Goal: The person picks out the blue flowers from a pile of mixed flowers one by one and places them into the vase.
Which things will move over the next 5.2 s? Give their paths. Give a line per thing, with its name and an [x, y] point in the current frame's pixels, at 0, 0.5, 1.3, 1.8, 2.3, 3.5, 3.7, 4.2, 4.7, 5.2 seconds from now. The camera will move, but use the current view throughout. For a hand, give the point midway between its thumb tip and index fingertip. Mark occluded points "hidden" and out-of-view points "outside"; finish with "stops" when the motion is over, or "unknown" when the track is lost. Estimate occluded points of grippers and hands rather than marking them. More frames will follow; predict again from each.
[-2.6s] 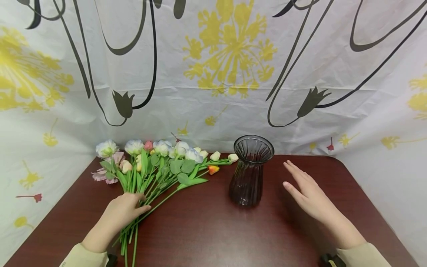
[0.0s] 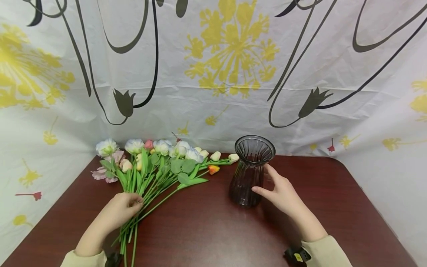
pale blue rose with leafy stem: [164, 171] [164, 171] [166, 167] [168, 162] [172, 156] [184, 147] [186, 144] [191, 141] [194, 141] [200, 139]
left hand: [148, 205] [146, 204] [148, 200] [151, 196] [155, 194] [171, 188] [174, 186] [180, 184] [183, 185] [188, 186]
right hand: [259, 175] [259, 174] [259, 174] [260, 174] [260, 174] [260, 174] [260, 174] [260, 174] [266, 172] [285, 162]

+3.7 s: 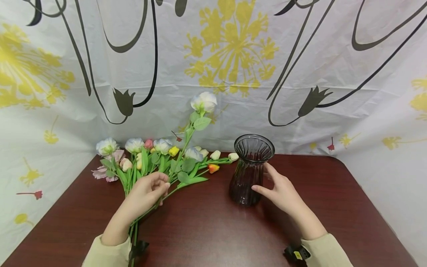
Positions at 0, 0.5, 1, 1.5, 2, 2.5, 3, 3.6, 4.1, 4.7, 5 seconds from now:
pale blue rose with leafy stem: [186, 143] [191, 140] [194, 139] [200, 138] [206, 137] [209, 137] [214, 140] [222, 146] [230, 155] [238, 161] [239, 163]
left hand: [174, 185] [179, 183] [183, 183] [187, 184] [192, 185] [195, 184] [197, 185] [203, 189] [209, 193] [215, 198] [216, 199]
right hand: [259, 173] [260, 173] [265, 170] [284, 160] [286, 157] [272, 159] [255, 164] [243, 168] [240, 169] [236, 172] [236, 173]

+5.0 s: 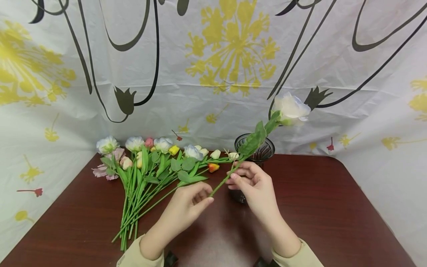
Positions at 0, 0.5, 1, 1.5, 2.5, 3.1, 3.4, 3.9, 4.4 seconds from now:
pale blue rose with leafy stem: [240, 162] [242, 163] [243, 163] [246, 163] [278, 151] [299, 145] [310, 144] [323, 143] [331, 142]
left hand: [217, 197] [219, 198] [220, 198] [220, 198] [220, 196] [227, 188] [233, 182] [240, 178] [243, 175]
right hand: [236, 172] [238, 171] [241, 170] [244, 169] [276, 154] [296, 146] [304, 146] [316, 143] [324, 144]

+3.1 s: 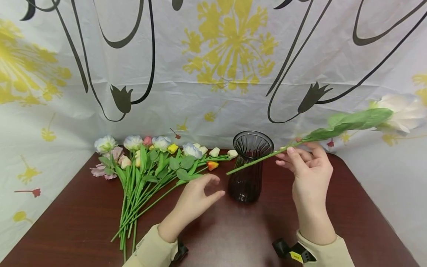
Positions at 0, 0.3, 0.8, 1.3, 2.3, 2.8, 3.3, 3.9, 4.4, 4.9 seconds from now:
pale blue rose with leafy stem: [298, 143] [309, 142] [323, 140] [331, 140] [332, 140] [325, 141] [316, 141] [308, 142] [300, 143] [294, 143]
left hand: [226, 187] [232, 181] [239, 176] [242, 173] stops
right hand: [296, 144] [303, 143] [316, 141] [324, 142] [325, 140] [317, 143] [308, 143] [304, 144] [294, 146] [289, 147]

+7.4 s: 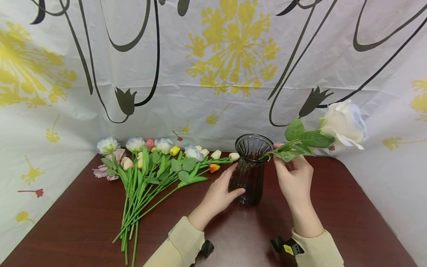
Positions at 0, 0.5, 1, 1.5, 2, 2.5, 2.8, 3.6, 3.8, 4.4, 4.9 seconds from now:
left hand: [245, 175] [245, 175] [245, 175] [243, 177] [240, 179] [237, 185] [229, 186] [194, 185] [185, 184] [163, 188] [156, 197]
right hand: [280, 149] [280, 149] [275, 154] [264, 162] stops

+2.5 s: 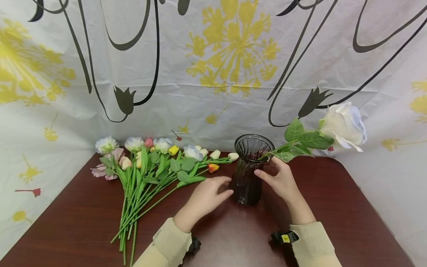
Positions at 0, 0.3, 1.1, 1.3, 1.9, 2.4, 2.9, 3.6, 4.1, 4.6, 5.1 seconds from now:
pale blue rose with leafy stem: [170, 177] [170, 177] [170, 177] [170, 177] [170, 177] [170, 177] [170, 177] [169, 175] [170, 171] [171, 169] [173, 167]
left hand: [236, 185] [228, 186] [193, 185] [184, 184] [162, 188] [155, 197] [150, 203] [145, 201] [151, 197] [152, 197] [158, 193]

